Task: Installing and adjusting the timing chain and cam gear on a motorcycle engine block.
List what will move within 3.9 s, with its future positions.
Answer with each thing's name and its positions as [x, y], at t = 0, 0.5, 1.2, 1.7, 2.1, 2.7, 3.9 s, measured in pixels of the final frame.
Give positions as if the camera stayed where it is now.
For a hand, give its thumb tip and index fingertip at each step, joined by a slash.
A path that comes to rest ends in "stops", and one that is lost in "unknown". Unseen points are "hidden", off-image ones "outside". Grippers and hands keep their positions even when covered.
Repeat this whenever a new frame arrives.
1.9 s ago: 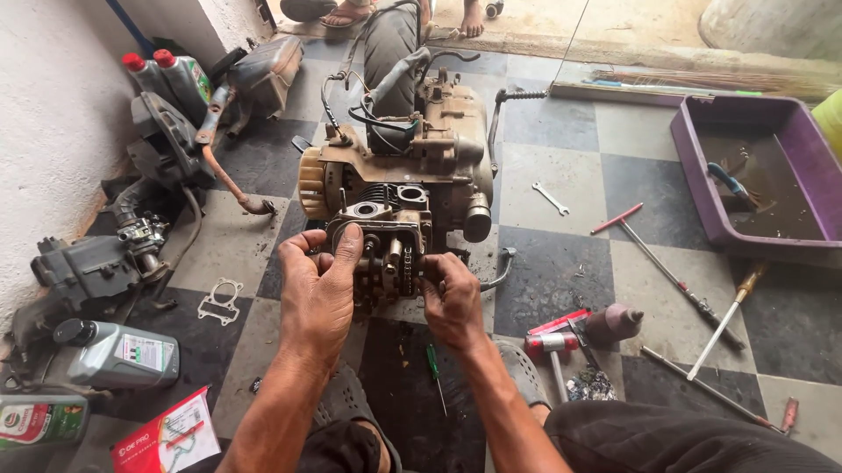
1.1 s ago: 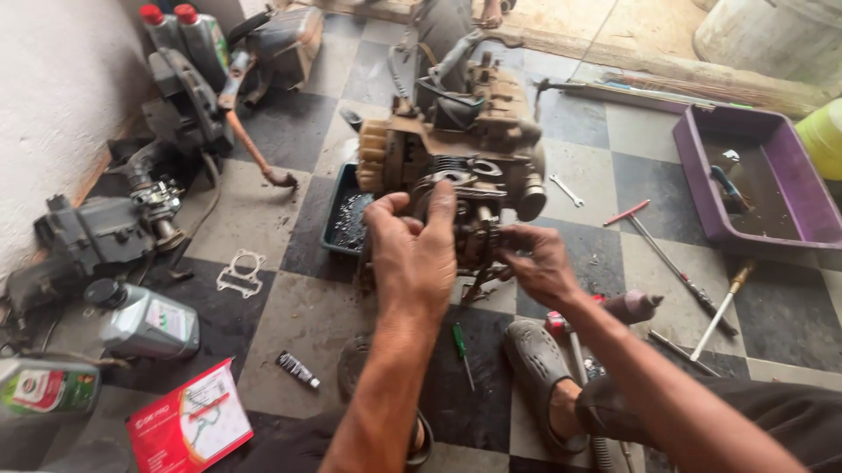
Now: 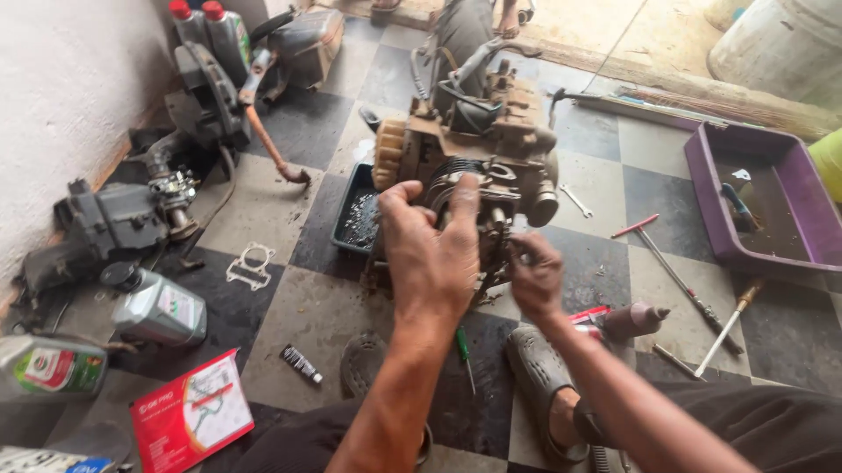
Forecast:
small metal bolt: hidden hidden [491, 264] [510, 226] [503, 222] [511, 215] [506, 221]
left hand: [472, 179]/[416, 188] [478, 197]/[423, 198] [484, 259]/[477, 229] [487, 238]/[474, 211] [485, 240]/[438, 191] [469, 256]/[422, 197] [494, 238]/[419, 176]
right hand: [503, 247]/[501, 242] [499, 246]/[497, 242] [497, 273]/[509, 258] [515, 229]/[515, 220] [504, 224]/[502, 221] [512, 215]/[511, 216] [506, 219]/[503, 225]

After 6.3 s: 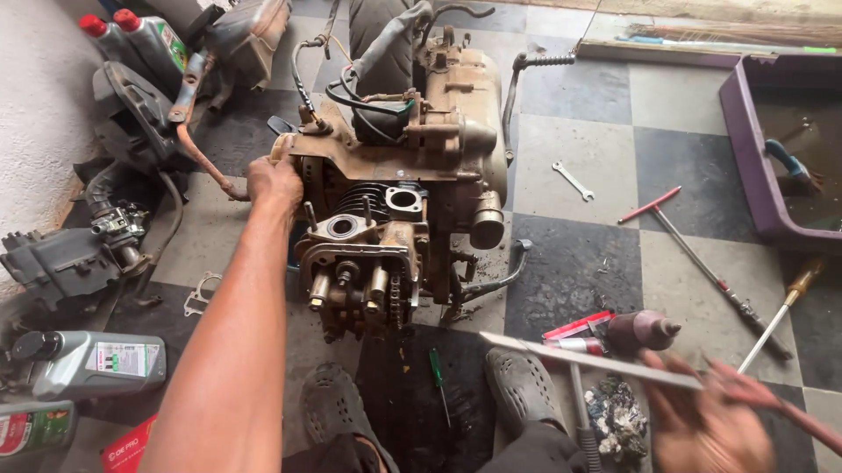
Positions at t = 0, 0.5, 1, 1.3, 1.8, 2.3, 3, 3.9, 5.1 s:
T-handle socket wrench with thick red grip: [642, 372] [576, 330] [584, 328] [580, 314] [576, 320] [577, 315] [572, 309] [591, 298] [574, 327]
left hand: [291, 136]/[295, 161] [295, 144]/[290, 177] [295, 146]/[290, 178] [292, 147]/[291, 176] [294, 149]/[291, 180] [289, 146]/[295, 174] [285, 146]/[283, 168] [191, 168]/[220, 189] [540, 315]/[560, 318]
right hand: [687, 448]/[679, 424] [637, 330]/[632, 325] [637, 331]/[637, 318] [630, 309]/[622, 308] [611, 324]/[613, 312] [616, 311]/[607, 300] [674, 287]/[656, 268] [750, 287]/[737, 309] [741, 339]/[740, 327]

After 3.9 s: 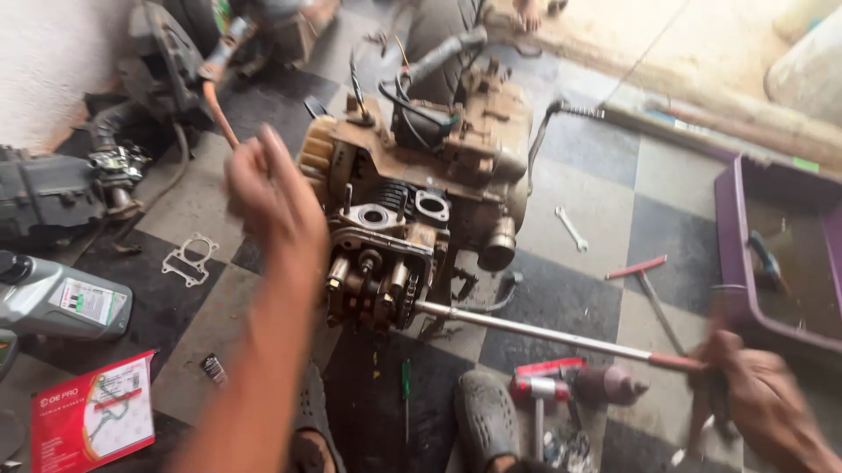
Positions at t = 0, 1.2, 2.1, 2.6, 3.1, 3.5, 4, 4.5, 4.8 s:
T-handle socket wrench with thick red grip: [579, 342] [570, 363] [602, 374] [610, 392] [610, 387] [605, 372] [592, 368] [602, 385] [609, 375]
left hand: [266, 131]/[278, 157] [554, 345]/[571, 353] [555, 352]/[562, 354] [554, 351]/[558, 350] [547, 340]/[547, 339] [544, 342]/[543, 341] [427, 376]/[410, 358] [345, 104]/[329, 150] [353, 130]/[341, 162]
right hand: [729, 362]/[712, 380] [715, 408]/[715, 397] [750, 415]/[751, 380] [762, 422]/[779, 398] unknown

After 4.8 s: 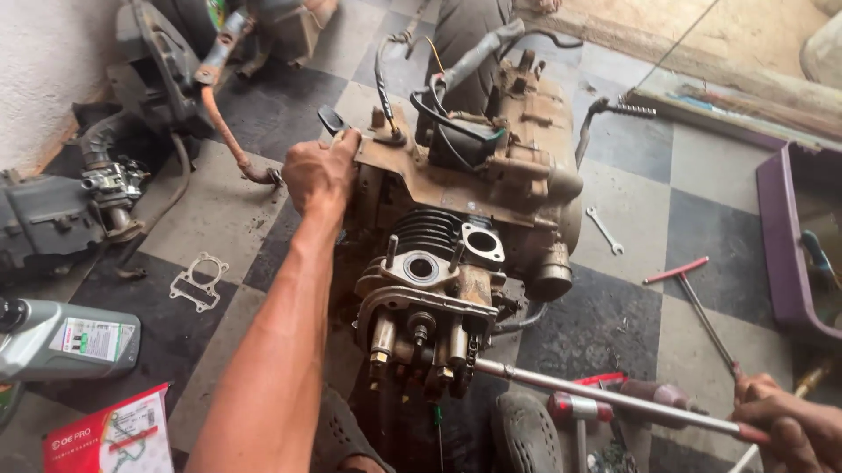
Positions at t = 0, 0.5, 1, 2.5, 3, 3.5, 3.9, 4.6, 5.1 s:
T-handle socket wrench with thick red grip: [645, 407] [634, 405] [637, 409] [677, 390] [710, 404] [689, 423] [747, 456] [724, 436] [690, 390]
motorcycle engine block: [460, 200] [460, 200] [459, 198] [496, 206] stops
left hand: [352, 135]/[339, 171] [352, 135]/[349, 163] [348, 138]/[345, 165] [609, 365]/[558, 341] [622, 369]/[592, 333] [762, 426]/[734, 416] [783, 454]/[745, 436] [768, 425]/[709, 406] [793, 425]/[744, 397]
right hand: [783, 417]/[742, 424] [766, 390]/[752, 430] [765, 385]/[764, 430] unknown

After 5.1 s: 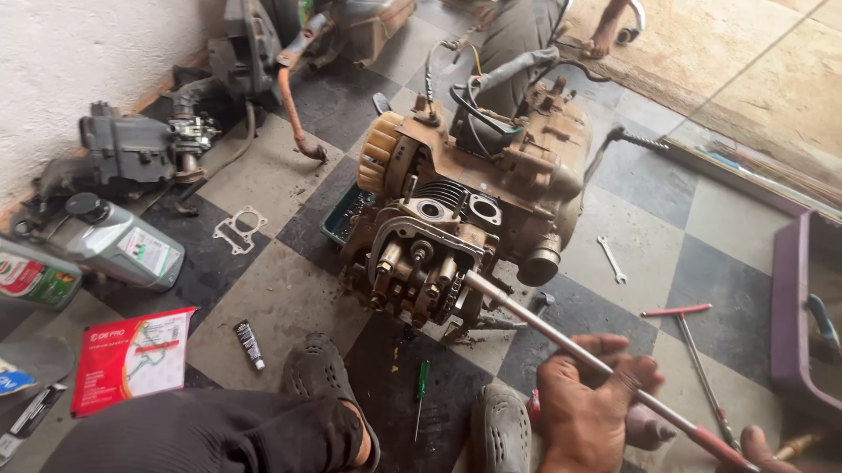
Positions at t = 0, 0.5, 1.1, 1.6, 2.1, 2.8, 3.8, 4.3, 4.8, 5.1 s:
T-handle socket wrench with thick red grip: [624, 381] [600, 421] [614, 399] [613, 384] [626, 376] [626, 410] [578, 440] [579, 429] [581, 418] [599, 424]
left hand: [646, 353]/[625, 342] [598, 370]/[613, 374] [542, 334]/[536, 310] [545, 330]/[551, 320] [542, 331]/[546, 325] [345, 131]/[355, 154] [391, 129]/[381, 150] [396, 126]/[384, 139] [400, 131]/[390, 150] [407, 132]/[394, 149]
right hand: [728, 463]/[720, 444] outside/[714, 468] outside/[676, 424] [750, 443]/[739, 413] unknown

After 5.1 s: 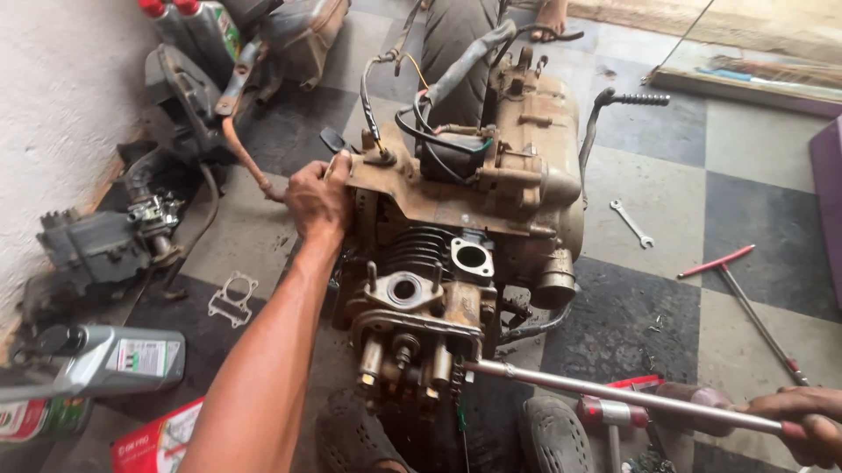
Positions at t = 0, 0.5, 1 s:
T-handle socket wrench with thick red grip: [651, 401] [708, 424] [763, 432]
motorcycle engine block: [454, 214] [439, 204] [427, 198]
right hand: [790, 411]/[764, 406] [827, 438]/[817, 437] outside

